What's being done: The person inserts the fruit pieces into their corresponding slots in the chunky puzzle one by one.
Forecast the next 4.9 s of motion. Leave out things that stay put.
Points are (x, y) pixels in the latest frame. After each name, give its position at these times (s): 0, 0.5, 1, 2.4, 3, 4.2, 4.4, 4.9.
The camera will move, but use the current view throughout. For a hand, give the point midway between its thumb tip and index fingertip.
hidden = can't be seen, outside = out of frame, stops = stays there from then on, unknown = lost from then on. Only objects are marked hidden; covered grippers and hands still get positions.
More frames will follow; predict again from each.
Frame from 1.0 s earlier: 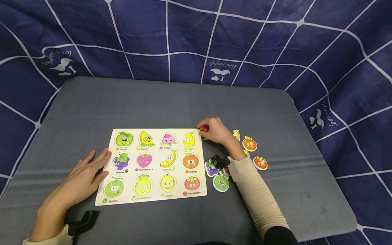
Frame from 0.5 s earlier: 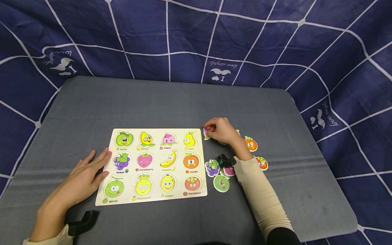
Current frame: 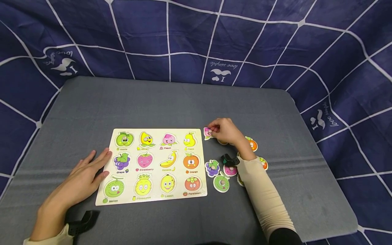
pink peach puzzle piece: (209, 133) (209, 133) (209, 133) (199, 131) (192, 132) (179, 137) (176, 137) (172, 138)
right hand: (208, 131) (208, 132) (208, 133) (199, 132) (191, 133) (177, 137) (175, 138) (171, 139)

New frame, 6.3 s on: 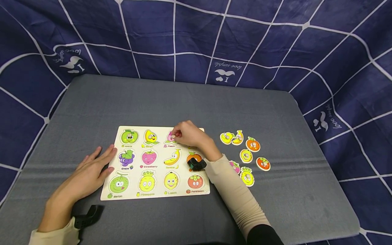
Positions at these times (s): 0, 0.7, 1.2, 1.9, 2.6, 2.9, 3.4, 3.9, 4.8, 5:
right hand: (170, 138) (172, 138) (177, 138) (183, 138) (197, 136) (205, 136) (217, 134) (225, 136) stops

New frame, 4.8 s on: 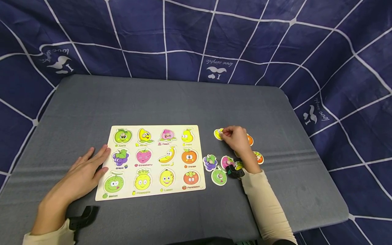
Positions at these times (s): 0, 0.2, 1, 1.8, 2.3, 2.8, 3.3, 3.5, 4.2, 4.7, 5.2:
yellow pear puzzle piece: (219, 134) (219, 134) (218, 132) (210, 131) (202, 131) (193, 133) (188, 134) stops
right hand: (220, 134) (220, 134) (220, 133) (210, 131) (202, 132) (193, 134) (188, 135) stops

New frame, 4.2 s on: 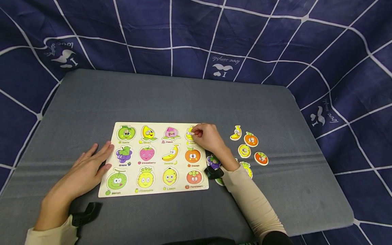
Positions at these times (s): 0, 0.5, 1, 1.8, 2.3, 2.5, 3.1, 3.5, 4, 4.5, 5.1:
right hand: (190, 134) (190, 135) (190, 135) (191, 134) (198, 135) (201, 139) (207, 149) (211, 157) (213, 162) stops

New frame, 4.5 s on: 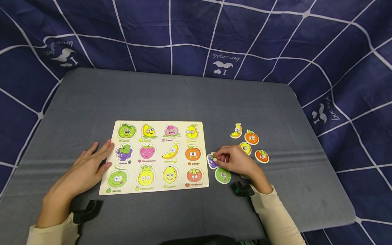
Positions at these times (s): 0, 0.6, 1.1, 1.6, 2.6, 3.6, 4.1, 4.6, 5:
purple grape puzzle piece: (213, 161) (213, 160) (214, 160) (213, 159) (191, 158) (174, 156) (165, 156) (158, 156) (152, 156)
right hand: (213, 163) (213, 163) (213, 163) (213, 161) (190, 160) (173, 157) (164, 156) (157, 156) (151, 156)

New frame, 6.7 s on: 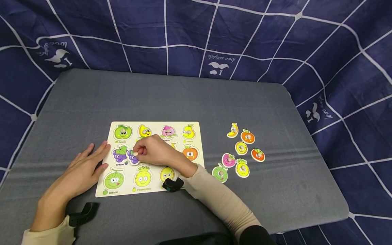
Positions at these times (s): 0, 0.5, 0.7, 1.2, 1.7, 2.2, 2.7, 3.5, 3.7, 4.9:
purple grape puzzle piece: (133, 157) (128, 157) (125, 158) (120, 156) (120, 154) stops
right hand: (132, 157) (127, 157) (124, 157) (119, 156) (118, 153) (115, 153) (115, 154) (123, 149) (128, 147) (158, 145)

